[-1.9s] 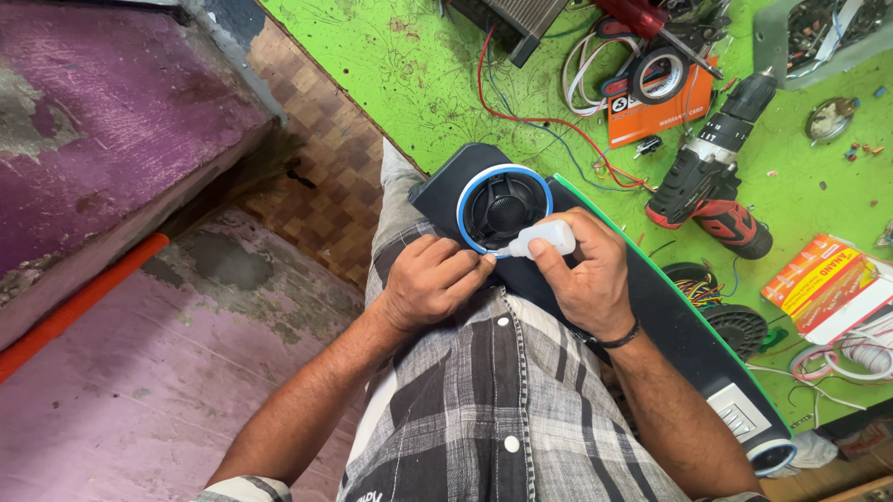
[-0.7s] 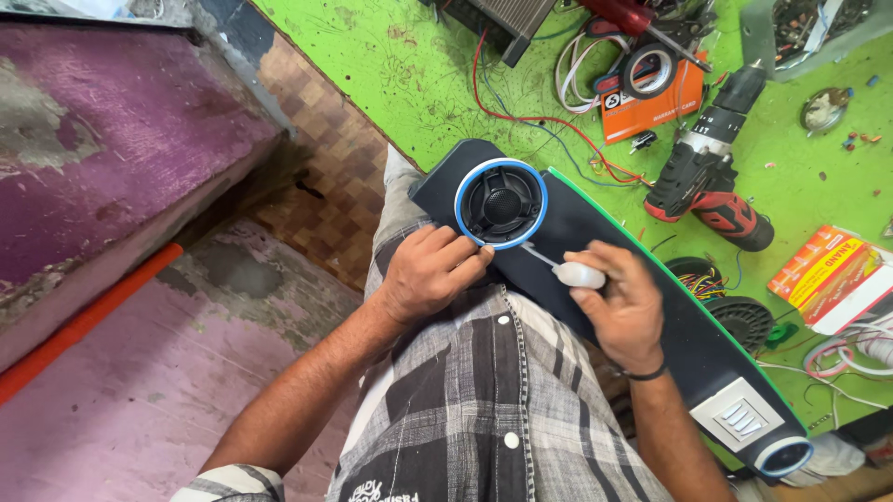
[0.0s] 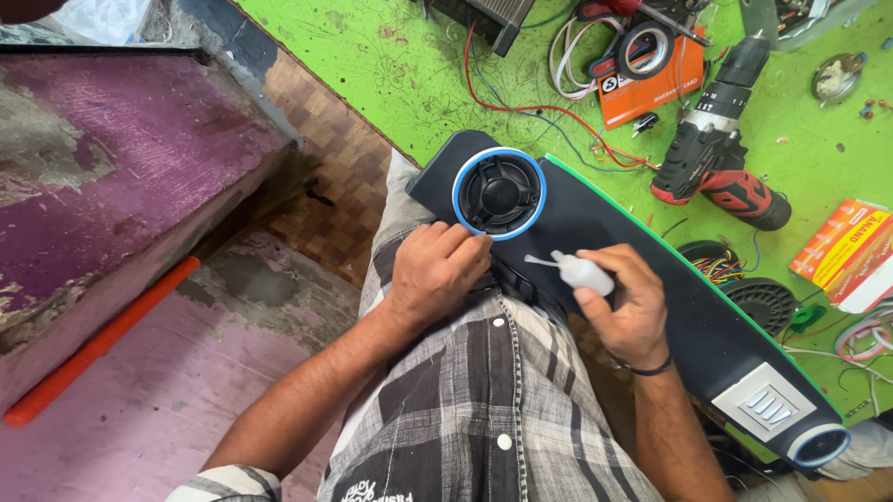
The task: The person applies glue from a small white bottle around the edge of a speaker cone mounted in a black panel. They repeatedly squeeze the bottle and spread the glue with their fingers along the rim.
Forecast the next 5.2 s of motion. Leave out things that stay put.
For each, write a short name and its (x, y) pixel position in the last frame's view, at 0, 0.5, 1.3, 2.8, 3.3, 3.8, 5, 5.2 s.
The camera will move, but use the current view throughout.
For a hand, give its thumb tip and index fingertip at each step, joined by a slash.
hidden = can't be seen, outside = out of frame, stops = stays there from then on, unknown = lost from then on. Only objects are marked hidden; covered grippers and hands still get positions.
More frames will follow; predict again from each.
small white glue bottle: (585, 275) (551, 304) (520, 288) (521, 215) (532, 202) (528, 202) (607, 269) (608, 275)
long black speaker panel with blue rings and switch plate: (659, 312) (645, 306) (636, 293) (588, 258) (594, 252) (594, 254) (648, 292) (664, 314)
right hand: (582, 287)/(587, 253) (548, 311)/(551, 283) (513, 297)/(520, 272) (529, 232)/(537, 218) (537, 217)/(545, 204) (534, 218)/(539, 206) (587, 279)/(625, 261) (583, 283)/(618, 265)

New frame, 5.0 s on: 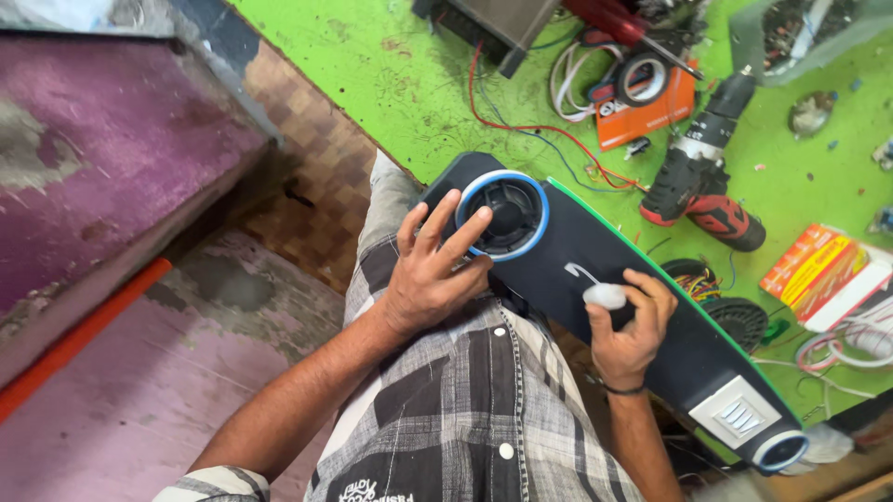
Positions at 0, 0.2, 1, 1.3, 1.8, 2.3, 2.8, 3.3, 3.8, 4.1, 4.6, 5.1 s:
long black speaker panel with blue rings and switch plate: (645, 321) (650, 331) (646, 336) (639, 333) (630, 331) (626, 325) (635, 325) (629, 331) (649, 341) (621, 337) (608, 319) (607, 319)
left hand: (484, 272)/(482, 263) (481, 272)/(481, 265) (476, 268)/(477, 262) (469, 269)/(470, 261) (457, 266)/(464, 168) (449, 264)/(463, 183) (443, 269)/(466, 180) (429, 250)/(451, 156) (476, 199)/(505, 190) (456, 177)/(476, 174) (452, 168)/(471, 162) (476, 165)/(480, 178)
right hand: (583, 302)/(618, 286) (578, 306)/(612, 289) (507, 325)/(506, 298) (504, 298)/(486, 268) (485, 318)/(472, 265) (482, 321)/(461, 263) (462, 319)/(458, 261) (443, 314)/(447, 250) (437, 297)/(432, 247) (415, 246)/(414, 233) (418, 223)/(401, 220) (389, 245)/(414, 230)

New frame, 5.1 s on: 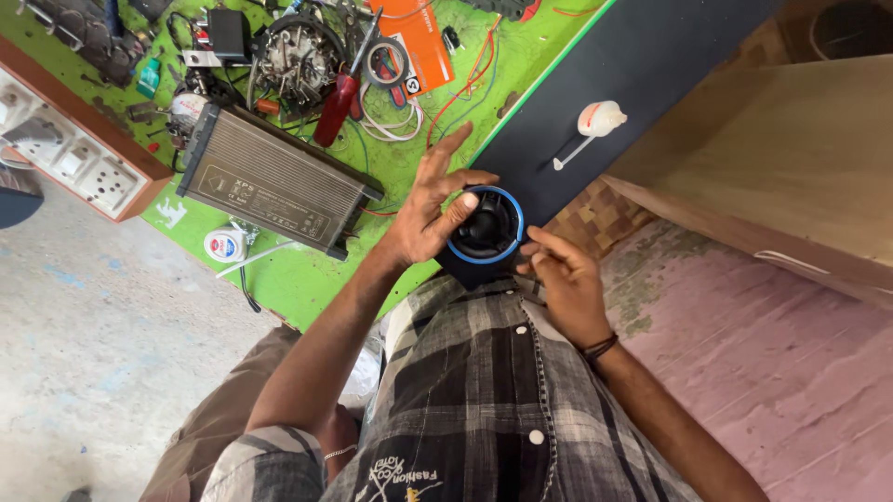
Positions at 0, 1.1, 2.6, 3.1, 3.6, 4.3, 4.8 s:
small white glue bottle: (601, 119) (601, 119) (622, 103) (595, 126) (564, 146) (537, 167) (534, 171)
long black speaker panel with blue rings and switch plate: (684, 28) outside outside outside outside outside outside
left hand: (473, 199)/(489, 182) (433, 167)/(440, 162) (568, 199)/(553, 206) (575, 197)/(557, 202) (568, 188)/(556, 203) stops
right hand: (538, 258)/(531, 232) (574, 248)/(583, 209) (651, 97)/(607, 86) (620, 97)/(591, 99) (591, 123)/(558, 112) (553, 148)/(535, 134) (554, 147)/(534, 134)

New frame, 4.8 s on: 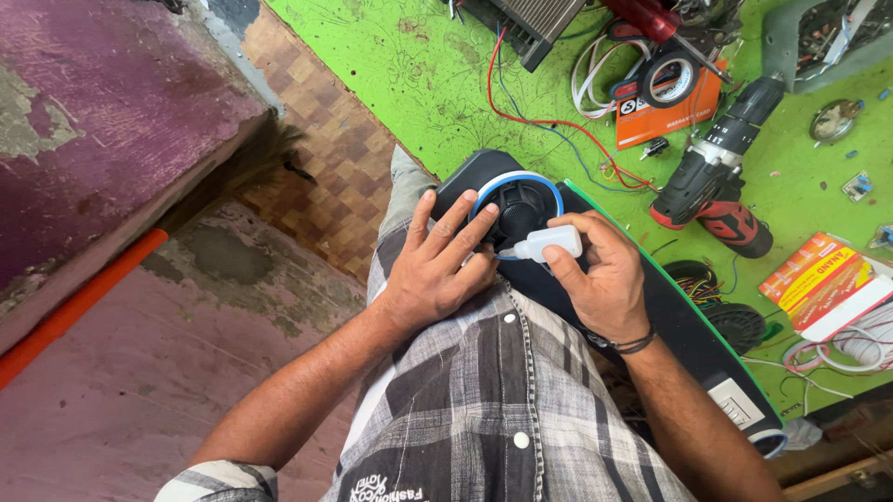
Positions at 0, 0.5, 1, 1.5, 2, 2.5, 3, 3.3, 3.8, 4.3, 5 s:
small white glue bottle: (548, 244) (550, 245) (544, 243) (541, 241) (554, 250) (538, 243) (587, 251) (642, 288) (612, 295) (617, 308) (617, 308)
long black speaker panel with blue rings and switch plate: (647, 321) (643, 316) (642, 315) (642, 315) (642, 314) (631, 317) (635, 309) (640, 318) (669, 366) (666, 371) (662, 375)
left hand: (490, 264)/(478, 256) (492, 264)/(479, 253) (487, 262)/(478, 255) (485, 260)/(478, 254) (487, 260)/(480, 251) (489, 259)/(480, 250) (486, 252)/(479, 252) (490, 262)/(478, 253) (481, 251)/(481, 230) (490, 252)/(486, 236) (485, 264)/(480, 216)
right hand: (547, 249)/(552, 224) (550, 251)/(554, 224) (545, 257)/(549, 225) (541, 253)/(545, 224) (556, 258)/(565, 231) (540, 262)/(539, 228) (595, 262)/(596, 232) (633, 310)/(638, 270) (586, 296)/(623, 285) (601, 340)/(639, 340) (504, 265)/(512, 272)

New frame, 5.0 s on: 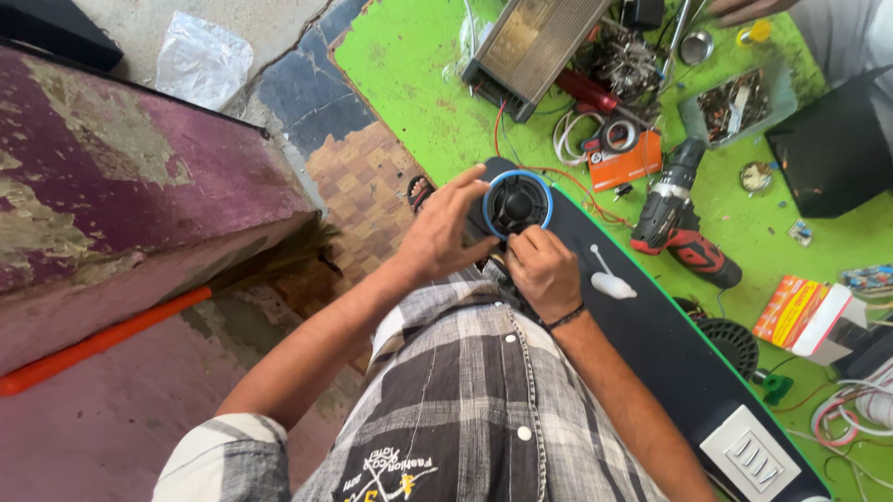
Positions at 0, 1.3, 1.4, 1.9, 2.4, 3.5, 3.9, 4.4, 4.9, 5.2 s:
long black speaker panel with blue rings and switch plate: (659, 349) (617, 287) (617, 287) (621, 284) (634, 301) (660, 332) (664, 337) (670, 339) (666, 337) (672, 333)
left hand: (492, 244)/(488, 192) (460, 229)/(467, 204) (458, 230)/(465, 205) (458, 230)/(457, 212) (480, 242)/(486, 197) (465, 241)/(479, 220) (452, 219)/(472, 163) (447, 229)/(506, 160) (447, 231)/(510, 157) (460, 224)/(514, 151)
right hand: (508, 245)/(514, 248) (507, 246)/(509, 238) (504, 246)/(509, 241) (501, 240)/(505, 237) (498, 247)/(503, 243) (493, 280)/(506, 260) (488, 273)/(520, 249) (477, 253)/(487, 243) (478, 241)/(483, 250) (486, 248)/(496, 240)

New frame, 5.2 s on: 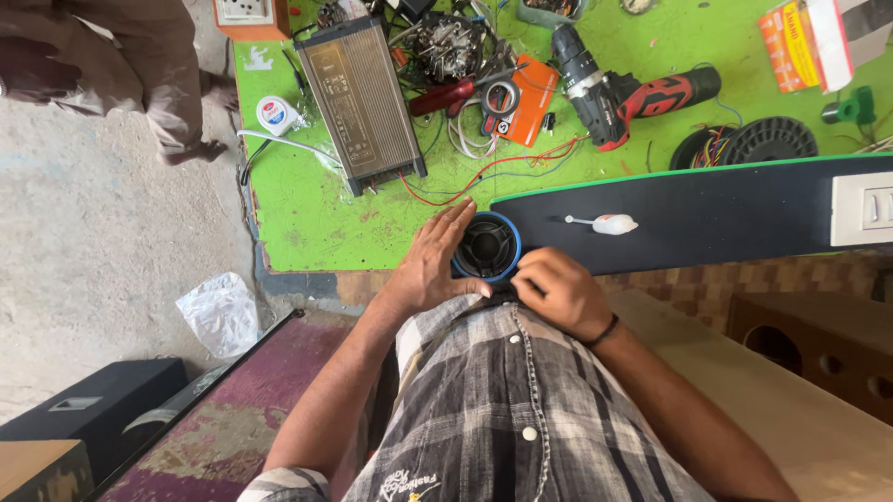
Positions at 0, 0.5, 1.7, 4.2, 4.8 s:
small white glue bottle: (614, 223) (614, 223) outside outside outside
long black speaker panel with blue rings and switch plate: (733, 208) (748, 210) (804, 201) (818, 201) (764, 196)
left hand: (487, 288)/(465, 200) (479, 239)/(472, 200) (579, 243)/(547, 181) (525, 247)/(492, 191) (450, 204)/(426, 194)
right hand: (522, 284)/(523, 272) (550, 289)/(550, 247) outside outside (748, 175)/(743, 176)

